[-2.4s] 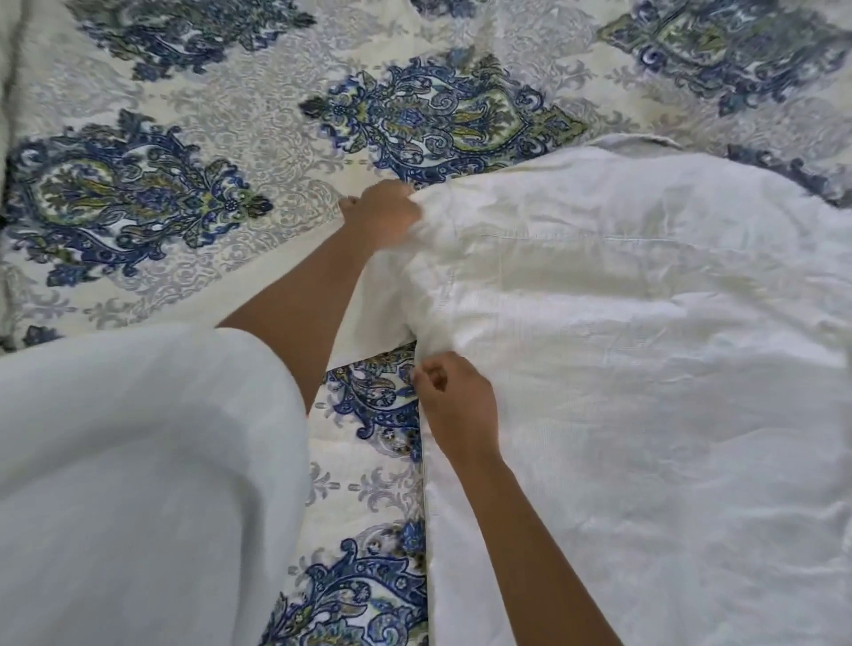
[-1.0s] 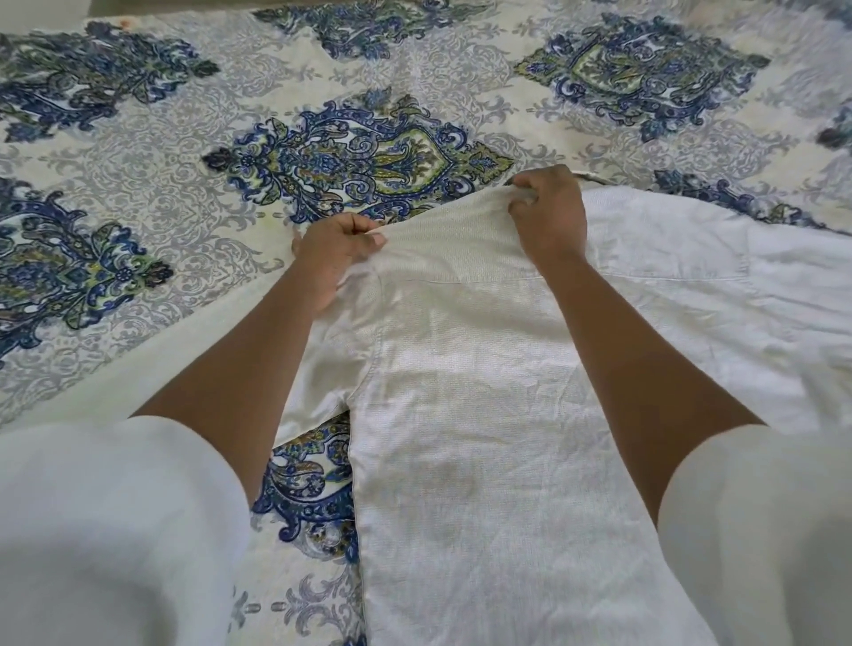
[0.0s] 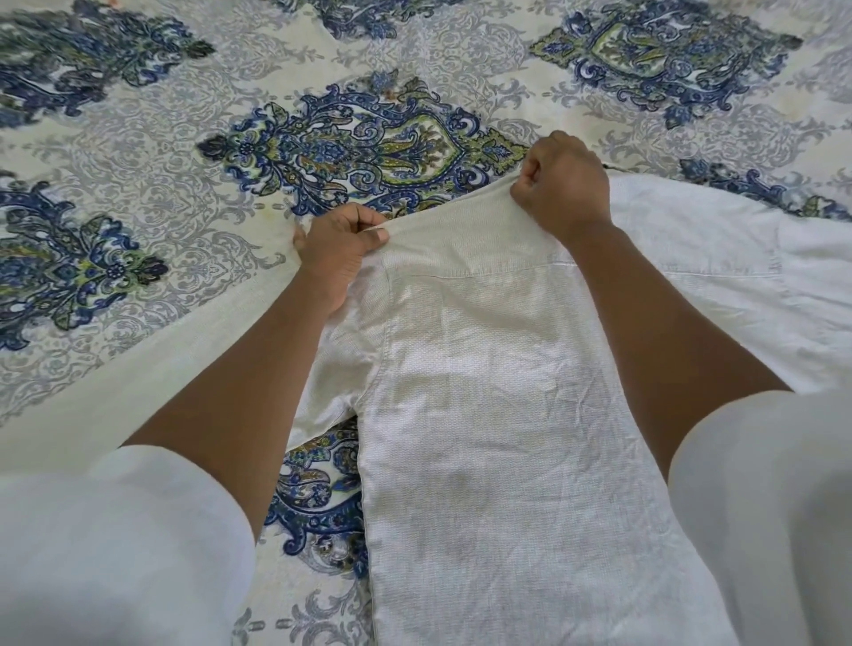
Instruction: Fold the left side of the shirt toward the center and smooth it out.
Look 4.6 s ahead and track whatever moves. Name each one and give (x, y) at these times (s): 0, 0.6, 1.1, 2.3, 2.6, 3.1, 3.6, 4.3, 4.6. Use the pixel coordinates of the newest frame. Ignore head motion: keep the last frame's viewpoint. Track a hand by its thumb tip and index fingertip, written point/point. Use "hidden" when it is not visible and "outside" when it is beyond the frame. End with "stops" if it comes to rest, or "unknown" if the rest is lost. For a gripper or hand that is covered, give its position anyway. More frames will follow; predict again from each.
white long-sleeved shirt: (586, 493) (590, 493) (587, 489) (586, 481) (587, 479) (589, 481) (603, 494) (623, 512) (628, 526)
left hand: (396, 238)/(393, 226) (396, 236)/(393, 223) (394, 238)/(390, 223) (386, 216)/(393, 212) (381, 220)/(380, 226) (372, 216)/(375, 224) (378, 254)/(371, 206) (327, 372)/(317, 314) (299, 447)/(282, 390)
right hand: (531, 172)/(530, 171) (502, 181)/(503, 172) (507, 190)/(505, 187) (495, 172)/(489, 180) (507, 189)/(505, 187) (488, 193)/(506, 165) (488, 308)/(529, 275) (460, 379)/(490, 328) (377, 421)/(393, 368)

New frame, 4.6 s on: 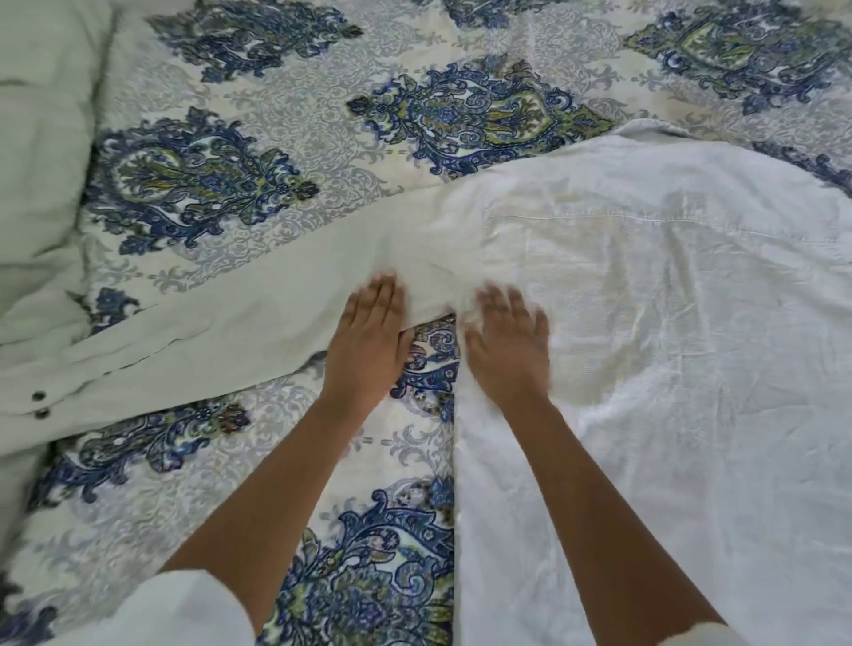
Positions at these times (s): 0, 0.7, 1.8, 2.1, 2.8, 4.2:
white long-sleeved shirt: (666, 413) (660, 415) (641, 376) (641, 376) (641, 376) (681, 451)
left hand: (408, 324)/(396, 286) (348, 356)/(360, 316) (449, 259)/(449, 218) (353, 249)/(331, 207) (262, 333)/(236, 295) (469, 330)/(473, 326)
right hand: (468, 313)/(482, 281) (471, 330)/(468, 323) (461, 237)/(469, 200) (505, 229)/(526, 199) (383, 303)/(400, 260) (547, 371)/(566, 326)

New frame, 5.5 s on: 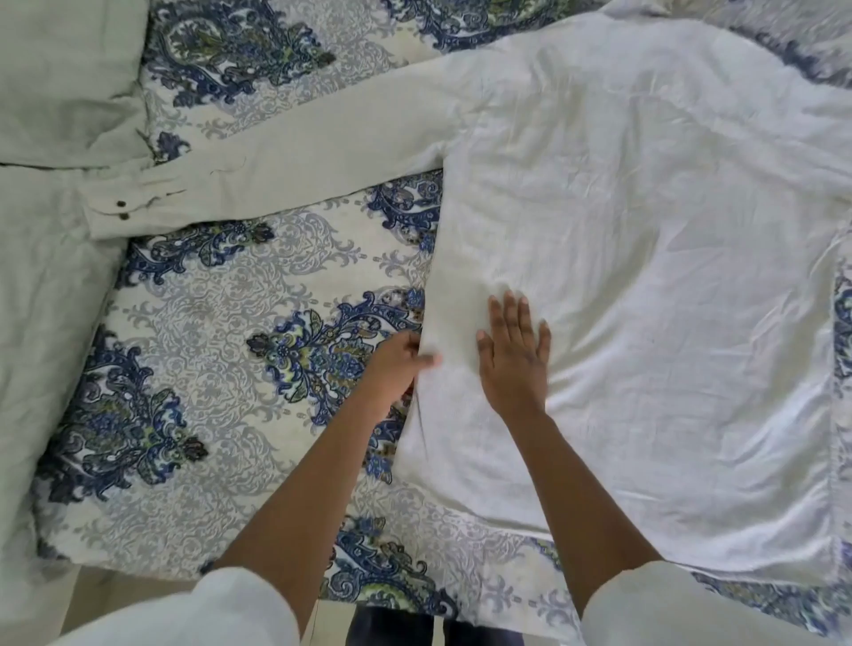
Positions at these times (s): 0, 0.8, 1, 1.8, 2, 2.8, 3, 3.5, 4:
white long-sleeved shirt: (632, 286) (599, 280) stops
left hand: (440, 354)/(435, 350) (450, 338)/(444, 307) (487, 294)/(480, 249) (567, 126)/(568, 84) (541, 102)/(537, 60) (542, 230)/(531, 194) (575, 281)/(555, 245) (590, 404)/(578, 357) (496, 388)/(481, 358)
right hand: (485, 331)/(497, 295) (511, 323)/(519, 292) (581, 294)/(590, 269) (614, 128)/(619, 94) (739, 114)/(761, 91) (716, 270)/(744, 255) (704, 303)/(736, 297) (673, 404)/(710, 385) (618, 407)/(613, 385)

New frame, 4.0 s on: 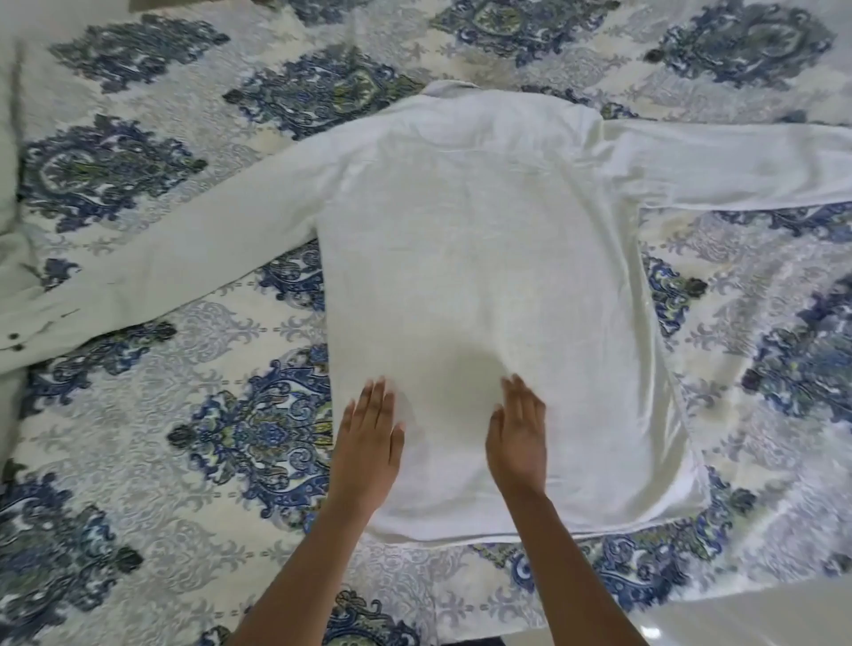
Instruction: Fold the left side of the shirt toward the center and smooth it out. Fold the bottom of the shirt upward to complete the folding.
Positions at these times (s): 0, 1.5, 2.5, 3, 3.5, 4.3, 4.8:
white long-sleeved shirt: (486, 306) (503, 308) (500, 310) (506, 307) (521, 298) (523, 299) (525, 281)
left hand: (398, 416)/(386, 392) (333, 256)/(328, 218) (370, 117)/(383, 112) (358, 113)/(362, 119) (379, 288)/(377, 268) (394, 281)/(396, 246) (413, 443)/(418, 424)
right hand: (499, 404)/(499, 386) (643, 108)/(651, 86) (494, 158)/(488, 154) (482, 115)/(482, 117) (453, 231)/(444, 227) (434, 242)/(438, 245) (449, 408)/(457, 410)

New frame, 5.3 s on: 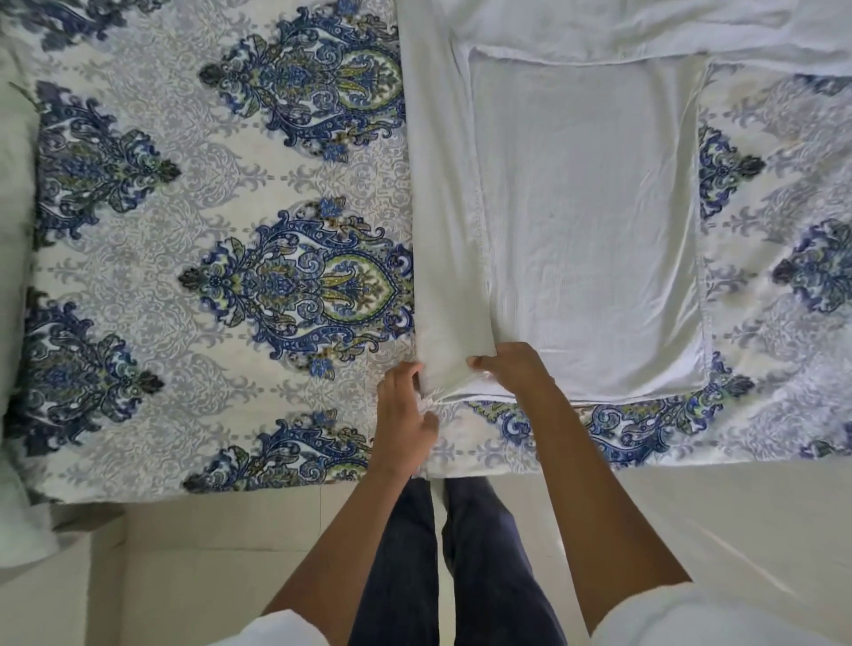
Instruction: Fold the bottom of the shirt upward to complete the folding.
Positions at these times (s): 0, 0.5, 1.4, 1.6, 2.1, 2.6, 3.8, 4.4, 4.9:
white long-sleeved shirt: (552, 147) (555, 155) (554, 167) (554, 170) (555, 178) (562, 166) (560, 160) (564, 156) (555, 147)
left hand: (426, 415)/(422, 368) (430, 391)/(423, 380) (421, 404)/(427, 392) (420, 402)/(427, 391) (417, 403)/(414, 397) (422, 393)/(415, 390) (467, 76)/(455, 66) (478, 63)/(485, 76) (434, 285)/(442, 247)
right hand: (460, 356)/(472, 364) (494, 356)/(497, 359) (503, 374)/(497, 344) (485, 362)/(484, 346) (500, 374)/(494, 366) (503, 375)/(493, 382) (475, 310)/(482, 316) (472, 313)/(481, 318) (479, 347)/(490, 348)

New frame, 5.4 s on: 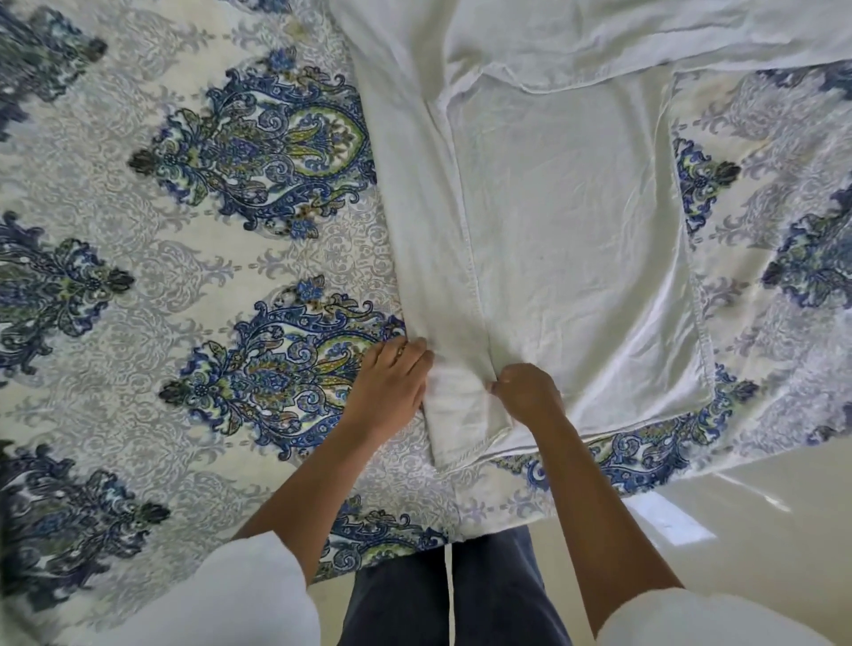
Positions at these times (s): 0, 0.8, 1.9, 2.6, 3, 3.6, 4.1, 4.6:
white long-sleeved shirt: (526, 193) (533, 196) (533, 196) (533, 196) (533, 196) (533, 196) (506, 139) (496, 139)
left hand: (418, 381)/(423, 354) (419, 167)/(421, 124) (418, 306)/(421, 266) (429, 429)/(440, 391) (421, 359)/(421, 331) (391, 157)/(382, 121) outside outside
right hand: (486, 378)/(502, 395) (417, 273)/(441, 238) (429, 431)/(429, 391) (484, 353)/(487, 311) (489, 330)/(494, 295) (424, 169)/(420, 147) outside outside

